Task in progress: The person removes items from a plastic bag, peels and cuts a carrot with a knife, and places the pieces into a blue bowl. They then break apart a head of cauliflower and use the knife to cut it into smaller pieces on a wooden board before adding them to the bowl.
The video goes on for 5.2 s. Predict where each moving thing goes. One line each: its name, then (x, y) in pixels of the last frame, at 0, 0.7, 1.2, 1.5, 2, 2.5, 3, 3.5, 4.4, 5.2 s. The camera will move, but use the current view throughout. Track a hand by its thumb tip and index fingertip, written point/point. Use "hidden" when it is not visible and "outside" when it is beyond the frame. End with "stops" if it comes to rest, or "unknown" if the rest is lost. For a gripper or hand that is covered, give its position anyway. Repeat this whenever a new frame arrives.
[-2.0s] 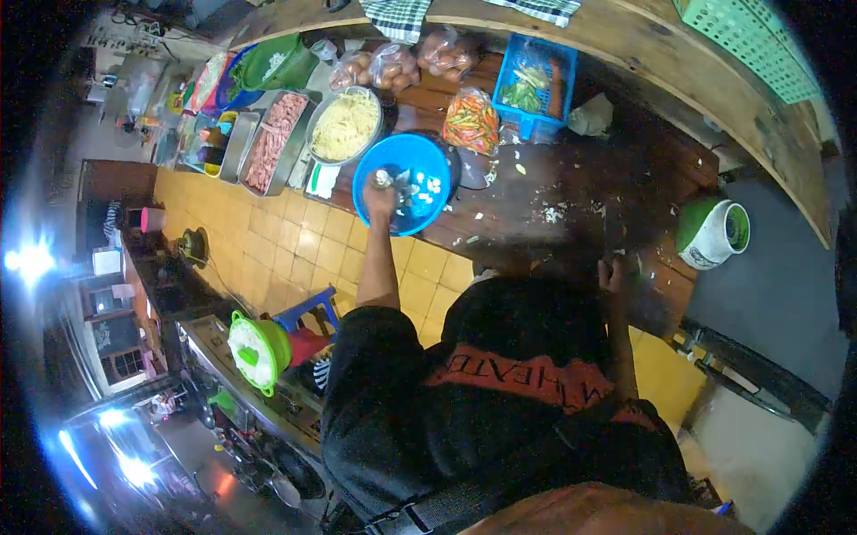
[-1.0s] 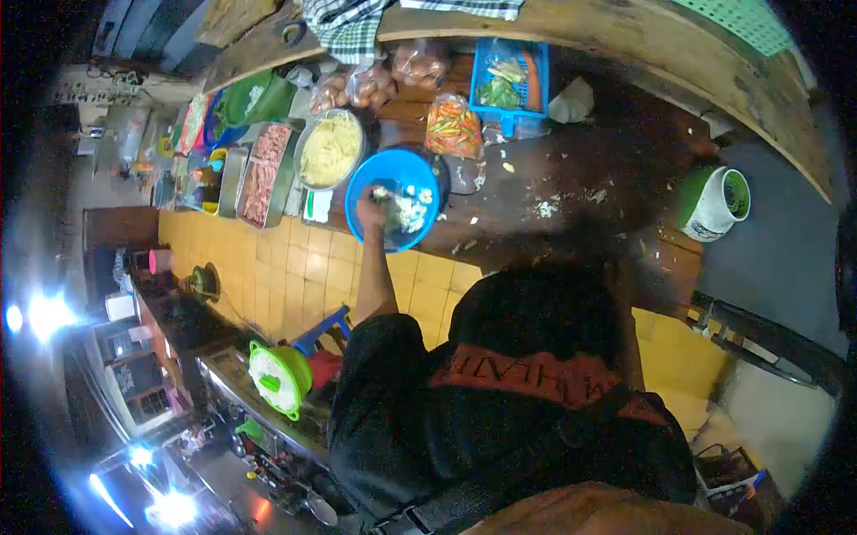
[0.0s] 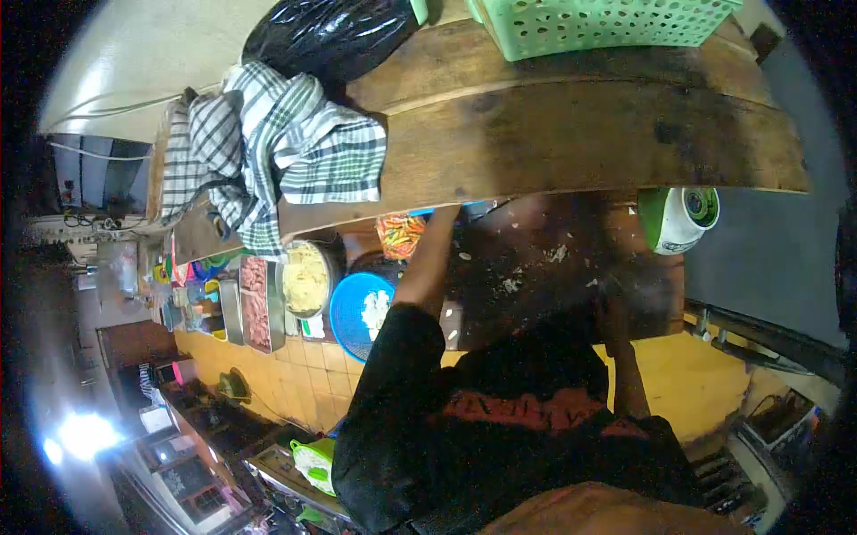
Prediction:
long carrot: hidden hidden (507, 294) (512, 302) (508, 307) (509, 313) (506, 317) (498, 315) (502, 304) (500, 302)
kitchen knife: hidden hidden (523, 286) (506, 306) (498, 308) (504, 295) (507, 294) (501, 292) (486, 310) (515, 279)
left hand: (467, 173)/(461, 160) (434, 173)/(444, 169) (506, 309)/(499, 292) (508, 324)/(499, 309) (503, 325)/(493, 313) (504, 331)/(498, 327) (494, 328)/(499, 333) (474, 323)/(496, 334) (474, 317)/(500, 321) (477, 317)/(498, 322)
right hand: (595, 300)/(598, 291) (602, 289)/(610, 273) (546, 307)/(549, 289) (528, 320)/(537, 316) (524, 311)/(523, 300) (525, 313)/(529, 301) (528, 313)/(534, 304) (514, 315)/(517, 308) (512, 319)/(516, 310) (518, 293)/(516, 281)

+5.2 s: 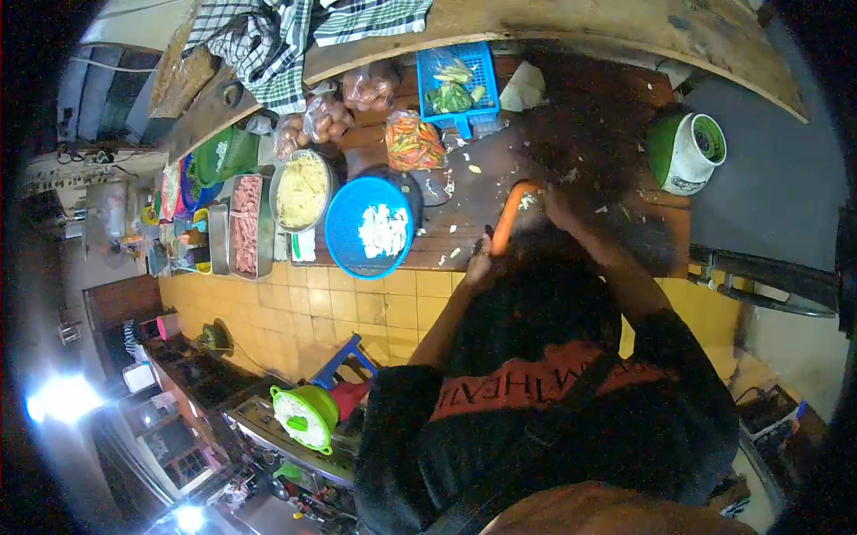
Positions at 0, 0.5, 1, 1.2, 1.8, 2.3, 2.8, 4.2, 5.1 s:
kitchen knife: (532, 179) (527, 177) (529, 182) (537, 177) (508, 217) (503, 205) (520, 176) (539, 168) (511, 171)
left hand: (484, 230)/(506, 239) (491, 231)/(510, 240) (490, 231)/(504, 238) (487, 232)/(504, 240) (493, 232)/(511, 235) (494, 231)/(512, 238) (509, 237)/(513, 247) (515, 244)/(504, 242) (485, 224)/(510, 238)
right hand: (535, 193)/(532, 182) (546, 190)/(549, 173) (545, 192)/(550, 187) (544, 190)/(551, 185) (530, 225)/(535, 220) (521, 214)/(521, 203) (536, 198)/(537, 192) (548, 188)/(553, 177) (525, 192)/(522, 174)

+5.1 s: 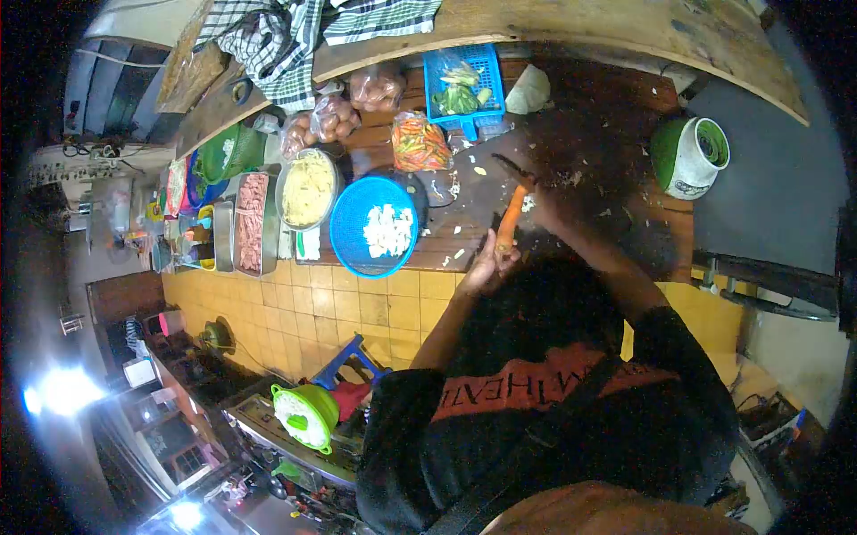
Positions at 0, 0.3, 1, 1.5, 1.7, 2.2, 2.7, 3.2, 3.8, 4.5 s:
kitchen knife: (516, 173) (516, 176) (493, 212) (508, 186) (505, 201) (514, 184) (523, 178) (521, 174) (507, 189) (523, 168)
right hand: (530, 193)/(527, 176) (536, 175)/(537, 161) (518, 223)/(525, 220) (530, 191)/(534, 183) (527, 215)/(530, 208) (531, 198)/(535, 181) (532, 194)/(533, 184) (536, 187)/(542, 184) (539, 199)/(536, 185) (531, 193)/(534, 180)

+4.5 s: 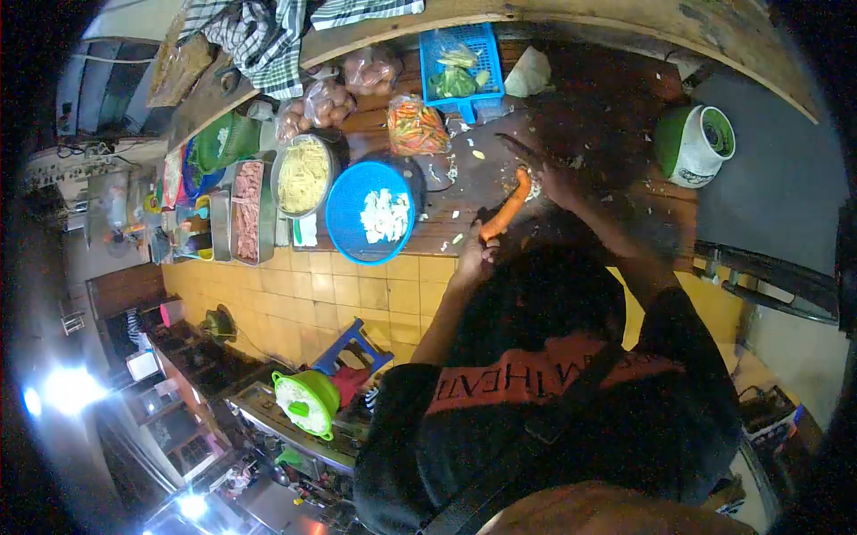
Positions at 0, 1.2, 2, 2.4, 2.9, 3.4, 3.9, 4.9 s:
kitchen knife: (522, 152) (510, 176) (525, 157) (536, 150) (545, 167) (540, 166) (519, 201) (574, 175)
left hand: (483, 217)/(497, 222) (473, 227)/(488, 230) (458, 215)/(473, 220) (462, 218)/(475, 227) (502, 245)/(494, 239) (509, 243)/(494, 233) (512, 237)/(500, 230) (493, 221)/(489, 214)
right hand: (531, 178)/(534, 164) (531, 194)/(529, 179) (537, 177)/(541, 169) (546, 182)/(549, 169) (558, 195)/(557, 183) (559, 184)/(560, 174) (545, 211)/(549, 199) (583, 193)/(583, 181)

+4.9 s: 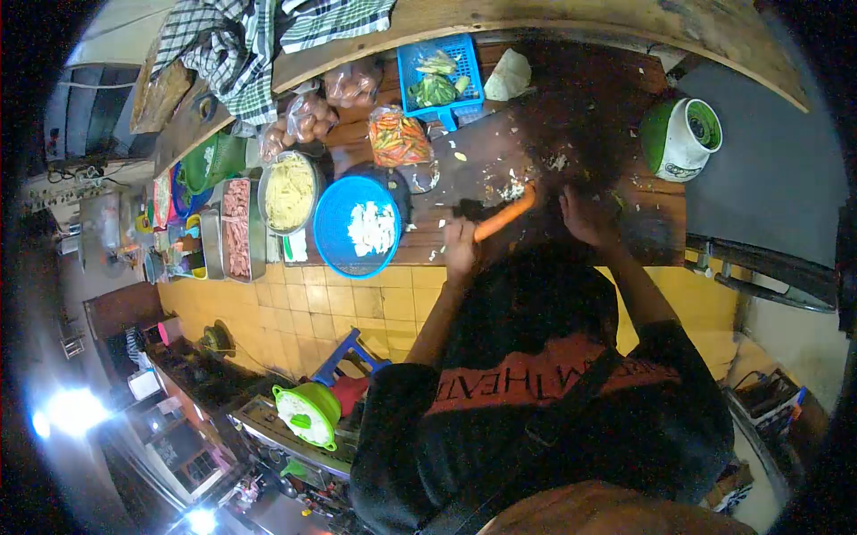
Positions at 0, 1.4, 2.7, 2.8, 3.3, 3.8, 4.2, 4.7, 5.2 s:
long carrot: (506, 215) (428, 205) (457, 186) (463, 182) (494, 180) (516, 186) stops
kitchen knife: (558, 178) (496, 192) (605, 184) (611, 184) (598, 157) (600, 150) (597, 184) (602, 197) (610, 177)
left hand: (478, 230)/(474, 223) (441, 231)/(448, 228) (464, 213)/(469, 218) (468, 213)/(472, 216) (488, 205)/(473, 188) (506, 205)/(484, 175) (573, 184)/(583, 165) (556, 193)/(561, 188) (414, 270)/(407, 255)
right hand: (568, 195)/(567, 183) (526, 193)/(528, 184) (602, 206)/(605, 183) (602, 197)/(609, 177) (596, 176)/(607, 152) (609, 195)/(609, 173) (600, 199)/(594, 185) (617, 222)/(610, 211) (610, 188)/(617, 160)

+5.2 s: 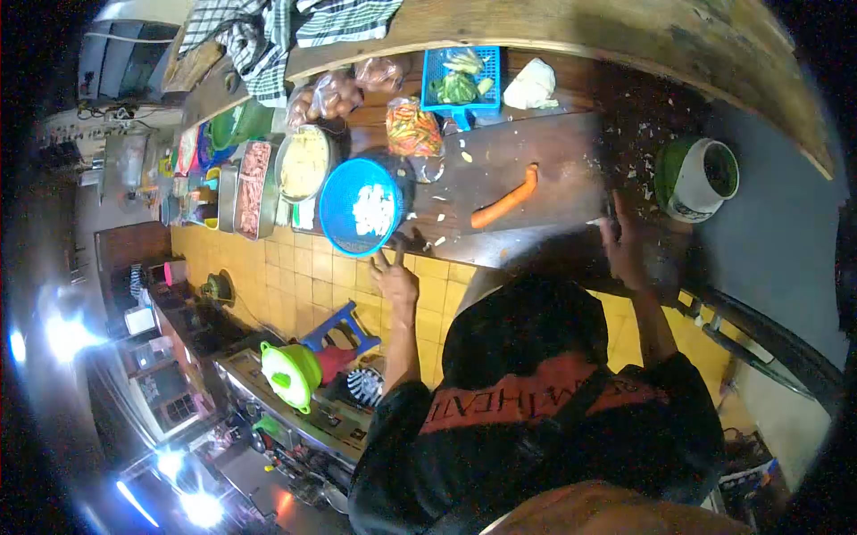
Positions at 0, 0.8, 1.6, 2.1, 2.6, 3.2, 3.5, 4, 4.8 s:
long carrot: (509, 202) (520, 193) (513, 182) (508, 174) (522, 185) hidden hidden hidden (529, 182)
kitchen knife: (607, 205) (545, 187) (552, 184) (602, 193) (540, 179) (539, 192) stops
left hand: (404, 257)/(400, 242) (526, 183)/(527, 173) (527, 191)/(528, 171) (509, 188)/(505, 173) (524, 192)/(524, 173) stops
right hand: (605, 215)/(617, 189) (551, 214)/(557, 203) (561, 225)/(562, 205) (587, 220)/(602, 201) (544, 222)/(552, 201) (539, 227)/(546, 207) (542, 212)/(548, 201) (538, 220)/(542, 199) (541, 223)/(549, 202)

